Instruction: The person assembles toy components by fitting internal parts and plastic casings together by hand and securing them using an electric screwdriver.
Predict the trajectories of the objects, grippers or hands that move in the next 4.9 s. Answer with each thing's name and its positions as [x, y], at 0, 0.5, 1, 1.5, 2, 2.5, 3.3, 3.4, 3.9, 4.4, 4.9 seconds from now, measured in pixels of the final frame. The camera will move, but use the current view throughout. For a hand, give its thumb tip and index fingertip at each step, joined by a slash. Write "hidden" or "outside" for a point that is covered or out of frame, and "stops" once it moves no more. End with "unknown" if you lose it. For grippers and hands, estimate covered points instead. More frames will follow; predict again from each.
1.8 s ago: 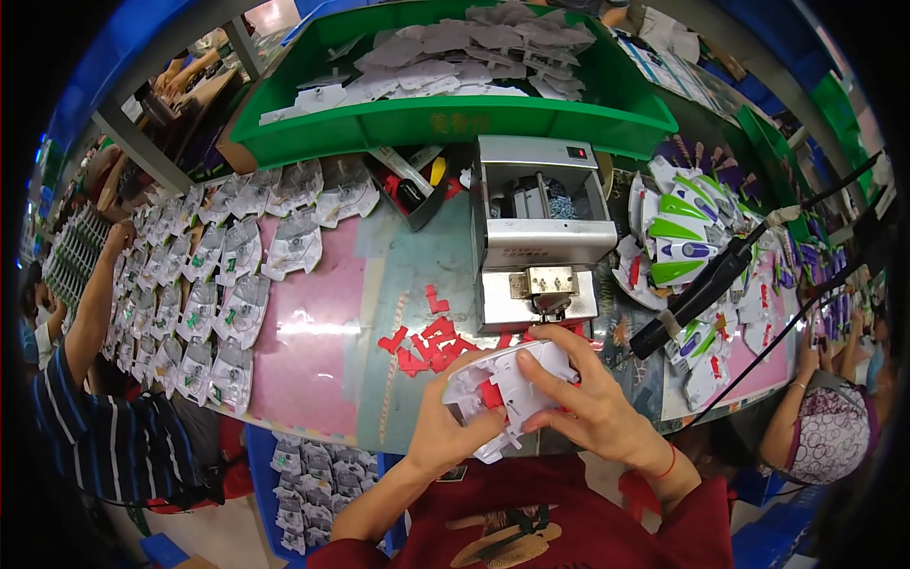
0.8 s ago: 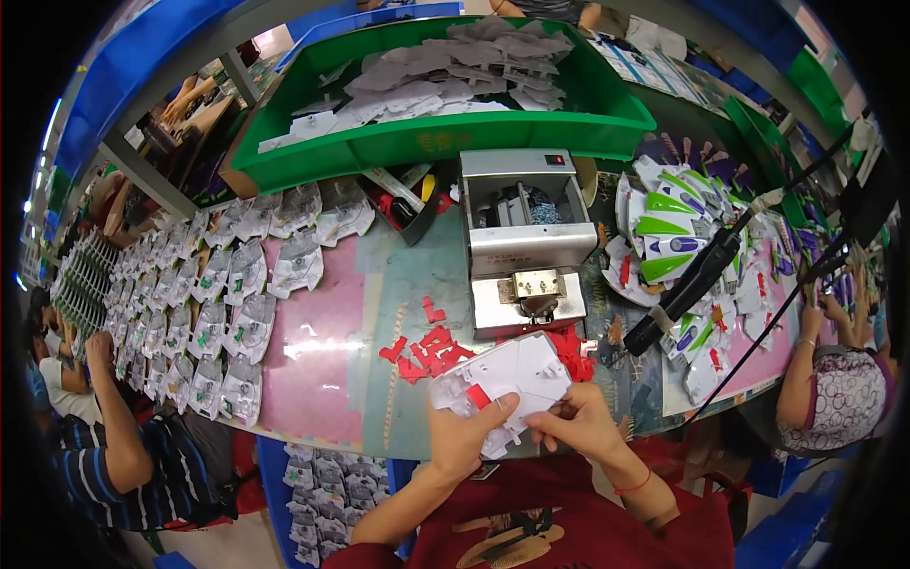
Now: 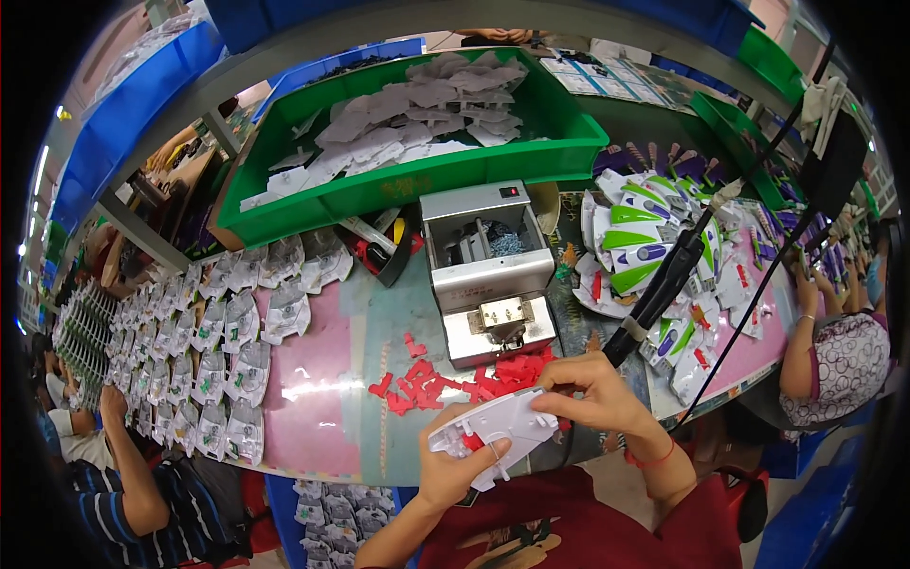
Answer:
white and green toy casing with red insert: [495, 431] [496, 422] [498, 420] [471, 412] [473, 410] [481, 418] [496, 419] [498, 419] [506, 425] [502, 420] [486, 414]
black electric screwdriver: [658, 294] [658, 294] [641, 277] [611, 267] [611, 287] [609, 358] [599, 243] [598, 243] [606, 348] [622, 354] [615, 259]
left hand: [505, 444]/[487, 416] [503, 433]/[492, 400] [505, 431]/[499, 401] [482, 419]/[472, 394] [484, 416]/[475, 393] [494, 424]/[486, 401] [505, 424]/[499, 397] [506, 424]/[500, 398] [522, 434]/[513, 404] [518, 427]/[513, 398] [498, 421]/[487, 391]
right hand: [536, 406]/[548, 403] [599, 361]/[593, 365] [611, 317]/[620, 294] [506, 322]/[506, 303] [508, 367]/[510, 352] [512, 430]/[518, 404] [503, 322]/[508, 313] [504, 327]/[509, 318] [502, 419]/[512, 403] [505, 413]/[515, 392] [504, 334]/[516, 330]

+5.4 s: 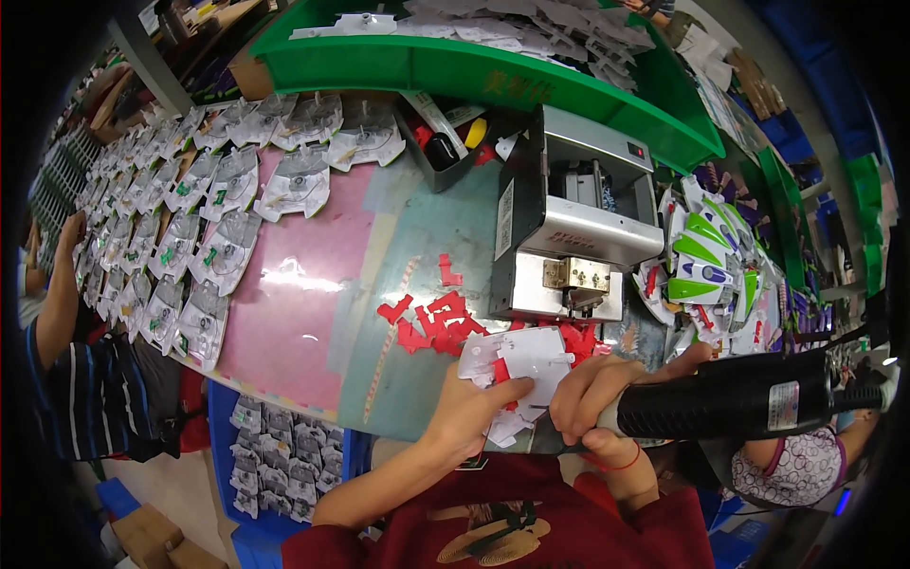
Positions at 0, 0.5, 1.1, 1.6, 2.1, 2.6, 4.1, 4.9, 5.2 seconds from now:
white and green toy casing with red insert: [515, 374] [514, 374] [543, 411] [670, 470] hidden hidden hidden hidden hidden
black electric screwdriver: [718, 397] [704, 421] [696, 297] [708, 330] stops
white toy casing with circuit board: hidden hidden hidden hidden hidden hidden [464, 351] [380, 343] [402, 345]
left hand: [529, 390]/[522, 357] [536, 392]/[523, 355] [534, 436]/[561, 379] [593, 490]/[641, 441] [545, 413]/[562, 377] [339, 253]/[350, 244] [475, 423]/[476, 400] [398, 387]/[403, 351] [415, 390]/[414, 348]
right hand: [587, 454]/[652, 397] [575, 461]/[621, 429] [675, 337]/[703, 313] [723, 452]/[703, 443] [738, 389]/[740, 386] [763, 419]/[778, 414] [484, 472]/[479, 467] [620, 404]/[619, 392] [604, 410]/[603, 398]

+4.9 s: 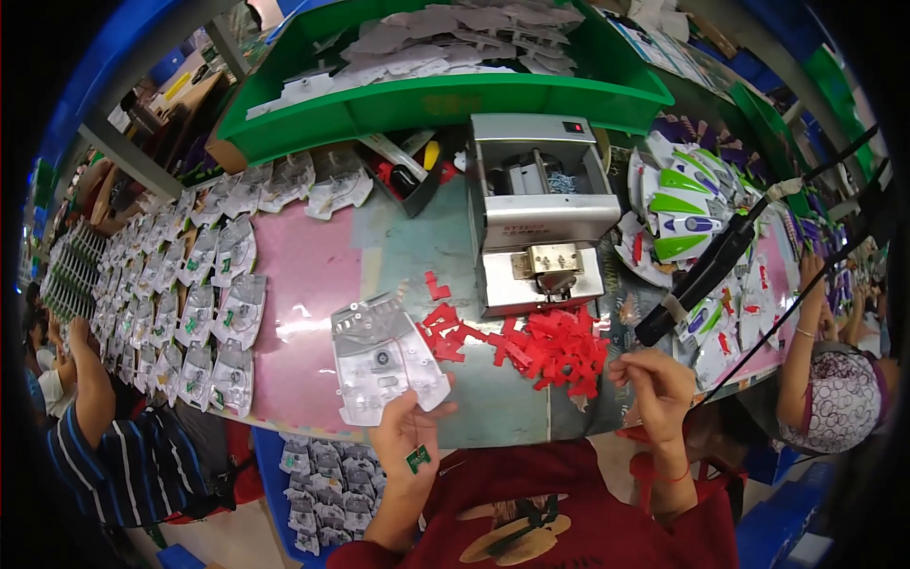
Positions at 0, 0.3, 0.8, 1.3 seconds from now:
white toy casing with circuit board: [384, 361] [404, 359] [437, 363] [438, 364]
left hand: [406, 397]/[407, 365] [422, 398]/[417, 360] [449, 400]/[439, 361] [459, 401]/[445, 363]
right hand: [625, 376]/[618, 364] [617, 385]/[611, 374] [609, 396]/[599, 388] [577, 419]/[569, 414]

